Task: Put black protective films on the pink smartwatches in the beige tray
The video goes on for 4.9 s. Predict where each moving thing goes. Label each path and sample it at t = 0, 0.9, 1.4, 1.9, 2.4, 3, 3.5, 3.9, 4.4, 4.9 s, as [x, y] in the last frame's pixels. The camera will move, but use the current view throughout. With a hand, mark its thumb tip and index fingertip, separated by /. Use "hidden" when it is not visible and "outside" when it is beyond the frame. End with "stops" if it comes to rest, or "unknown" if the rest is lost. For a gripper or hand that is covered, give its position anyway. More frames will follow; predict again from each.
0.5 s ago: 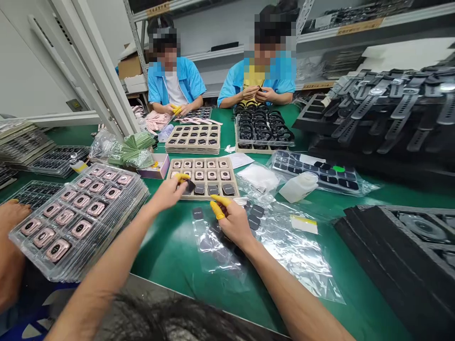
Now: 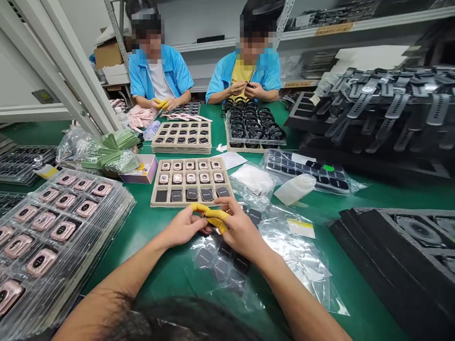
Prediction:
pink smartwatch: [208, 225] [207, 222] [198, 213] [201, 224] [204, 220] [200, 226] [205, 223] [204, 222] [200, 214] [175, 192]
small white wiping cloth: hidden hidden [231, 210] [204, 221] [225, 209] [201, 229] [208, 222] [209, 224] [223, 205] [247, 202]
left hand: [212, 220]/[209, 214] [210, 216]/[208, 211] [211, 221]/[203, 208] [211, 235]/[206, 216] [215, 235]/[209, 213] [208, 235]/[209, 219] [210, 236]/[208, 218] [210, 236]/[207, 216] [208, 228]/[200, 206] [189, 199]/[176, 183]
right hand: [223, 222]/[207, 216] [220, 217]/[218, 221] [238, 209]/[237, 204] [214, 217]/[213, 215] [227, 208]/[226, 208] [210, 223]/[204, 221] [212, 220]/[208, 219] [206, 219]/[207, 221] [223, 202]/[225, 203] [188, 223]/[194, 205]

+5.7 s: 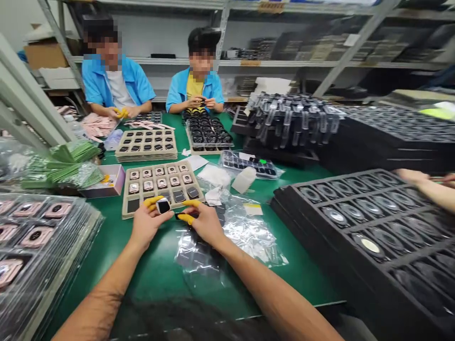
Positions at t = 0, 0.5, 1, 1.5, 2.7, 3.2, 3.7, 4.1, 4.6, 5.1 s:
pink smartwatch: [164, 207] [164, 207] [166, 211] [182, 223] [182, 224] [182, 226] [179, 222] [176, 219] [164, 209] [134, 206]
black protective film: [179, 211] [178, 219] [192, 223] [182, 223] [182, 224] [182, 226] [179, 222] [176, 219] [164, 209] [134, 206]
left hand: [174, 213]/[162, 199] [176, 215]/[167, 203] [169, 219]/[166, 205] [184, 234]/[182, 218] [183, 234]/[182, 218] [186, 235]/[183, 221] [187, 233]/[180, 218] [182, 230]/[176, 212] [172, 218]/[163, 201] [143, 202]/[138, 199]
right hand: [181, 216]/[181, 205] [186, 216]/[181, 216] [191, 215]/[195, 215] [180, 217]/[185, 216] unknown

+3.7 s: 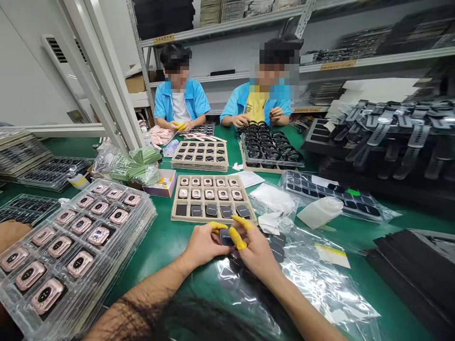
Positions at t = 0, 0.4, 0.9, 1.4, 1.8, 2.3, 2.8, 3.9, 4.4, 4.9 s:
pink smartwatch: [226, 237] [222, 232] [212, 219] [183, 207] stops
pink smartwatch: [196, 210] [196, 210] [196, 210] [196, 210] [201, 211] [229, 229] [228, 227] [227, 232] stops
black protective film: [226, 237] [222, 232] [212, 219] [183, 207] stops
left hand: [234, 252]/[227, 233] [229, 247]/[224, 226] [220, 230]/[212, 210] [192, 206]/[186, 201] [202, 213]/[201, 212] [236, 244]/[225, 221] [233, 241]/[224, 220] [225, 219]/[231, 227] [234, 245]/[225, 225] [232, 242]/[225, 225]
right hand: [233, 232]/[229, 217] [230, 242]/[220, 223] [247, 226]/[238, 218] [239, 227]/[234, 223] [234, 227]/[230, 220] [232, 227]/[230, 223] [231, 228]/[233, 228] [229, 232]/[232, 222] unknown

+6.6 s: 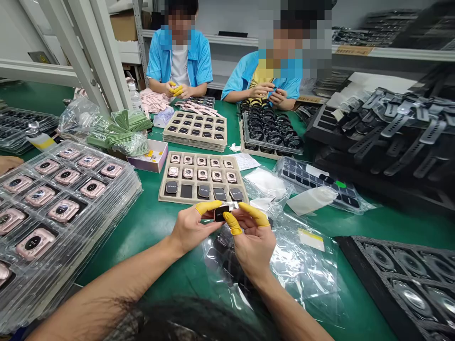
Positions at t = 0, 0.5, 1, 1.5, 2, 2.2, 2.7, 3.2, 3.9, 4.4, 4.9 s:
right hand: [227, 217]/[238, 205] [226, 218]/[233, 212] [230, 211]/[232, 210] [228, 213]/[232, 210] [227, 211]/[231, 211] [227, 211]/[230, 211] [227, 212]/[230, 211] [226, 212]/[230, 211] [229, 211]/[234, 202] [224, 219]/[218, 198] [224, 221]/[211, 207]

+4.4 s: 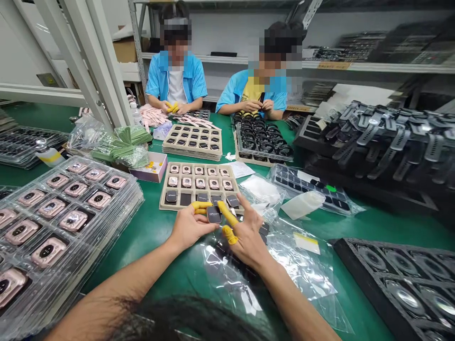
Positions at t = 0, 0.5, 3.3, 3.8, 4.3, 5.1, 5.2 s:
pink smartwatch: [214, 215] [212, 216] [218, 224] [184, 199] stops
pink smartwatch: [173, 181] [173, 181] [173, 181] [173, 181] [172, 184] [196, 197] [210, 219]
left hand: [220, 228]/[211, 207] [220, 230]/[211, 209] [221, 239]/[216, 217] [191, 211]/[185, 192] [171, 185]/[175, 185] [203, 196]/[207, 194] [222, 222]/[223, 215]
right hand: [222, 225]/[215, 206] [222, 228]/[209, 214] [226, 215]/[228, 211] unknown

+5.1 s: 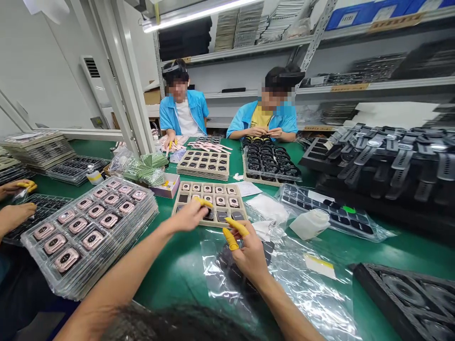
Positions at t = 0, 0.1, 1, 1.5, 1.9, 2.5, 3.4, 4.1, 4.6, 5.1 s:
pink smartwatch: [203, 210] [214, 229] [208, 222] [218, 230] [218, 232] [219, 233] [218, 235] [213, 225] [212, 225] [218, 232]
small white wiping cloth: [264, 230] [264, 230] [264, 230] [262, 227] [219, 221] [224, 229] [216, 233] [236, 230] [250, 228] [242, 224]
left hand: [208, 209]/[213, 207] [222, 231]/[225, 226] [219, 233]/[211, 218] [226, 243]/[220, 225] [224, 246]/[223, 227] [224, 247]/[223, 230] [225, 249]/[223, 230] [221, 238]/[214, 219] [220, 237]/[213, 219] [224, 246]/[220, 227]
right hand: [228, 234]/[224, 220] [229, 239]/[219, 225] [223, 249]/[229, 258] [272, 235]/[267, 232] [222, 234]/[218, 233] [228, 230]/[225, 228] [226, 229]/[223, 228] [235, 232]/[237, 231] [255, 223]/[255, 218] [243, 227]/[242, 225]

